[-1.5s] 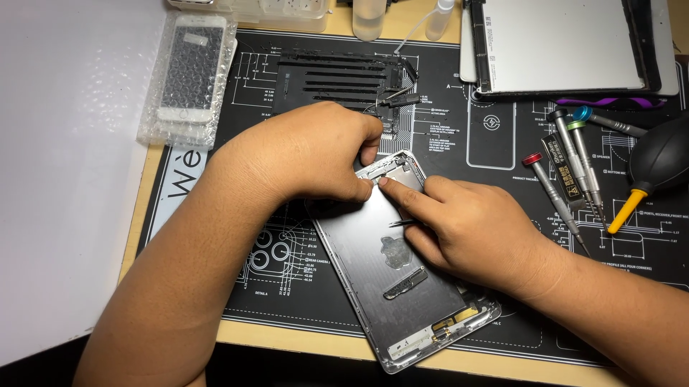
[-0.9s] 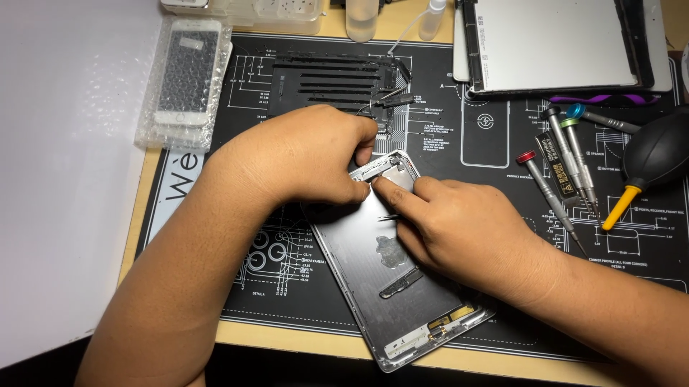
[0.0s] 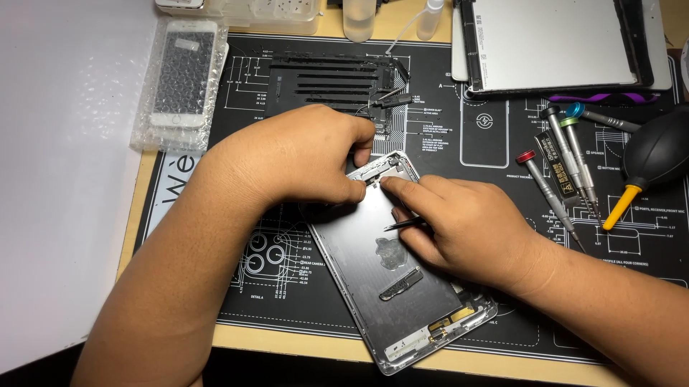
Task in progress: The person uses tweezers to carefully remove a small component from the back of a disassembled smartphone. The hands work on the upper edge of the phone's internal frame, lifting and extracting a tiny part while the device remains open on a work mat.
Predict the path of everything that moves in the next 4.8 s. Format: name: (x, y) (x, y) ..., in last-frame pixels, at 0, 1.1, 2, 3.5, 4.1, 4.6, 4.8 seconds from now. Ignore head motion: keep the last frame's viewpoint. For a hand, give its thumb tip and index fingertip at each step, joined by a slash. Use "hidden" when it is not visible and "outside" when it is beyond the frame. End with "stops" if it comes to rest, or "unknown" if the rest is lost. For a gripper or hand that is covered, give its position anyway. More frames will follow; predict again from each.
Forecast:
black tweezers: (409, 223) (406, 221) (407, 221) (421, 255) (423, 250) (425, 254) (426, 248)
right hand: (403, 221)/(387, 184) (405, 226)/(381, 186) (404, 220)/(388, 184) (423, 238)/(429, 204) (424, 241)/(428, 206) (426, 252)/(424, 204) (432, 253)/(421, 206)

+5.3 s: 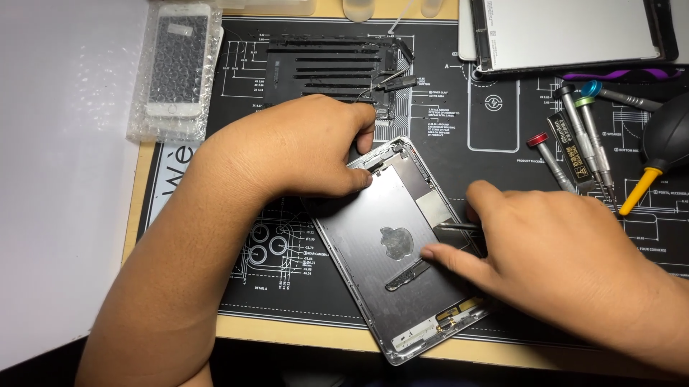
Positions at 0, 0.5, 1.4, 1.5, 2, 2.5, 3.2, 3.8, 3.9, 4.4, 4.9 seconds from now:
black tweezers: (463, 227) (461, 241) (467, 162) (481, 149) (488, 145) (478, 149) (521, 163) (516, 156) (515, 154) (507, 153) (503, 149)
left hand: (363, 181)/(357, 156) (364, 182)/(356, 157) (362, 194)/(356, 158) (362, 194)/(356, 156) (363, 194)/(357, 156) (363, 195)/(358, 155) (466, 221)/(364, 142) (457, 224)/(371, 140) stops
right hand: (429, 255)/(498, 227) (445, 258)/(487, 242) (470, 177)/(458, 152) (473, 159)/(478, 140) (477, 143)/(507, 126) (467, 148)/(496, 135) (498, 157)/(514, 153) (493, 152)/(503, 150) (494, 151)/(501, 149) (490, 150)/(499, 148) (487, 149)/(502, 138)

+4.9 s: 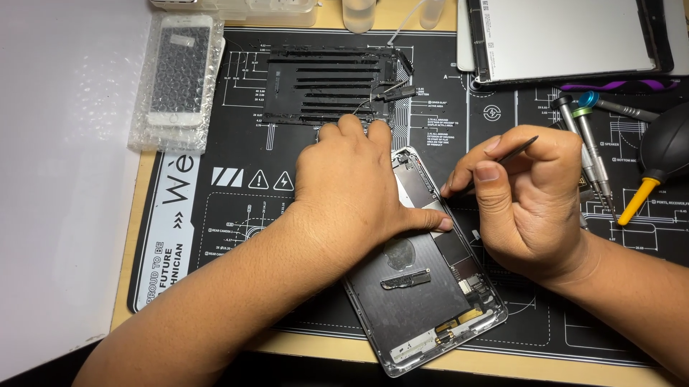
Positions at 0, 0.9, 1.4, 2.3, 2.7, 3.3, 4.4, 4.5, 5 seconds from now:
black tweezers: (498, 161) (435, 184) (425, 195) (412, 208) (408, 209) (407, 209) (408, 213) stops
left hand: (455, 230)/(371, 149) (368, 156)/(353, 167) (367, 192)/(363, 165) (359, 184)/(361, 168) (358, 186)/(362, 165) (366, 185)/(360, 166) (357, 177)/(361, 168) (359, 177)/(361, 167) (358, 183)/(360, 166)
right hand: (483, 161)/(497, 151) (423, 193)/(432, 181) (416, 202)/(410, 181) (422, 212)/(388, 180) (418, 217)/(387, 182) stops

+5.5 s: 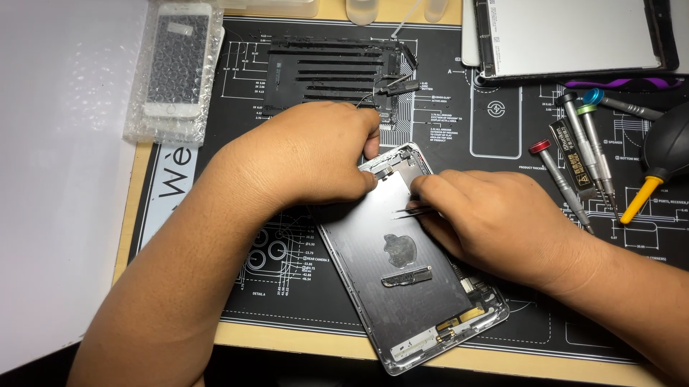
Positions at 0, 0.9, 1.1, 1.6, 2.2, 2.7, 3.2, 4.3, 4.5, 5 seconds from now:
left hand: (363, 179)/(365, 162) (377, 172)/(362, 163) (377, 178)/(365, 161) (376, 177)/(366, 160) (366, 167)/(364, 164) (373, 171)/(364, 162) stops
right hand: (425, 209)/(424, 191) (417, 211)/(411, 181) (418, 209)/(410, 179) (417, 209)/(408, 178) (418, 210)/(405, 176) (422, 216)/(397, 179) (422, 215)/(399, 179) (423, 212)/(394, 173) (423, 213)/(401, 172) (423, 215)/(400, 176)

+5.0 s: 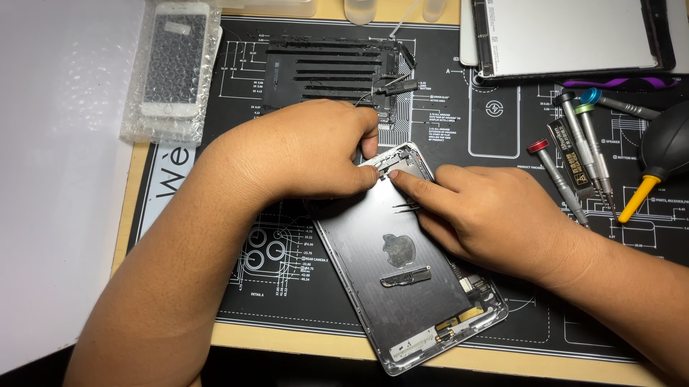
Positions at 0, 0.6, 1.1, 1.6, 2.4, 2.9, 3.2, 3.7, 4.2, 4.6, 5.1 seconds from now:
left hand: (370, 173)/(364, 162) (372, 171)/(364, 162) (372, 173)/(364, 163) (367, 174)/(363, 162) (376, 187)/(364, 160) (367, 179)/(365, 161) stops

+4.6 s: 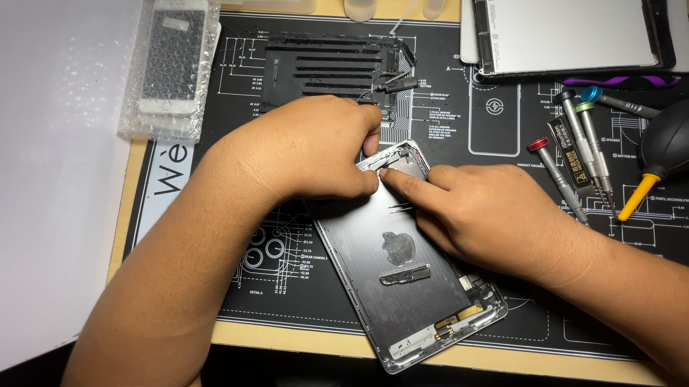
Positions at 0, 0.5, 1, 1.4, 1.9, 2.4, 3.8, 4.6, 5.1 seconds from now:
black tweezers: (408, 206) (407, 207) (409, 202) (408, 208) (408, 203) (412, 203) (420, 189) (414, 184) (410, 181)
right hand: (419, 218)/(391, 177) (419, 217)/(389, 177) (419, 218)/(394, 176) (418, 218)/(388, 176) (419, 217)/(386, 177) (420, 212)/(390, 174) (435, 194)/(443, 189) (431, 186)/(448, 192) (426, 192)/(445, 196)

